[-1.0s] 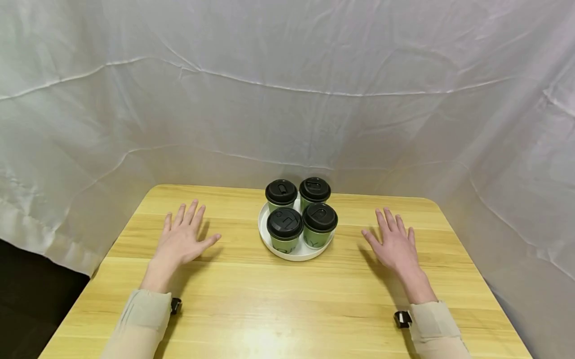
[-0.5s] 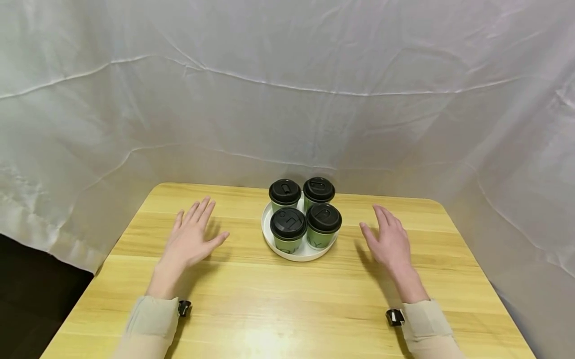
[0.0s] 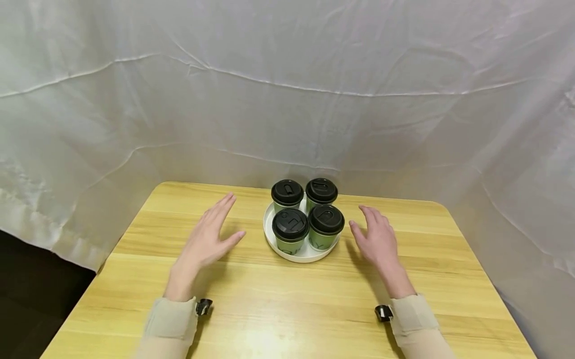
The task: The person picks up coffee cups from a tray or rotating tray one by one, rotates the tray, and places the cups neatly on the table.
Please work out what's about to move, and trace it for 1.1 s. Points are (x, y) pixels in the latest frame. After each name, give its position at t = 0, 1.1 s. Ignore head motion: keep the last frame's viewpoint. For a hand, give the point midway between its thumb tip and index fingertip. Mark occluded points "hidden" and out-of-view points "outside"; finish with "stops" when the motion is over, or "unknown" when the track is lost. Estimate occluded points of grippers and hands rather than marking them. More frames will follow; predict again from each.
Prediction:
left hand: (241, 213) (266, 213)
right hand: (358, 213) (343, 224)

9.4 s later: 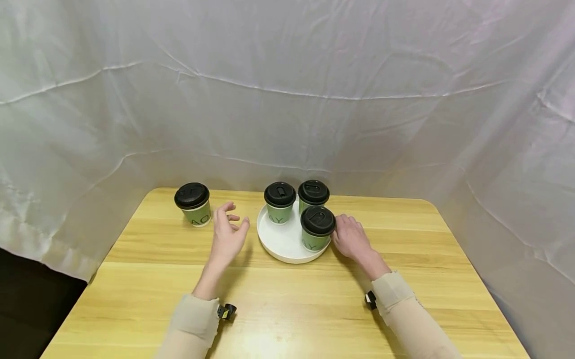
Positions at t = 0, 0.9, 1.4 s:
left hand: (242, 212) (263, 233) (262, 233)

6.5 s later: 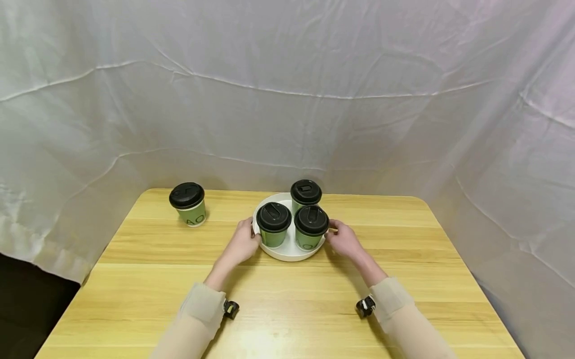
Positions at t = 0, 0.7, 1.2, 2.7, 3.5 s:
green coffee cup with black lid: (273, 224) (269, 219) (269, 217) (267, 208) (267, 209)
green coffee cup with black lid: (310, 227) (303, 232) (302, 233) (289, 232) (290, 232)
green coffee cup with black lid: (305, 196) (310, 200) (311, 202) (314, 211) (313, 211)

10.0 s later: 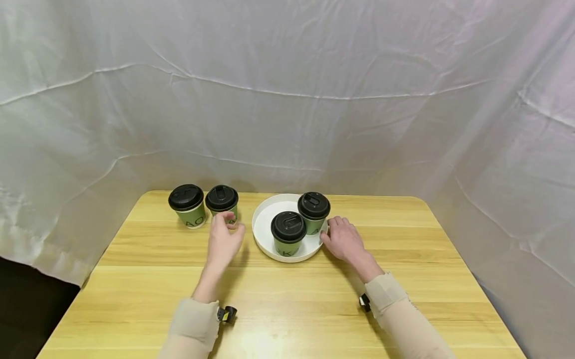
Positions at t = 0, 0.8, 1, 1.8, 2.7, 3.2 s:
green coffee cup with black lid: (288, 233) (288, 233) (288, 233) (285, 233) (275, 229) (272, 226)
green coffee cup with black lid: (314, 212) (314, 212) (314, 212) (313, 215) (310, 221) (309, 224)
left hand: (239, 219) (257, 232) (257, 232) (257, 227) (256, 227) (255, 222)

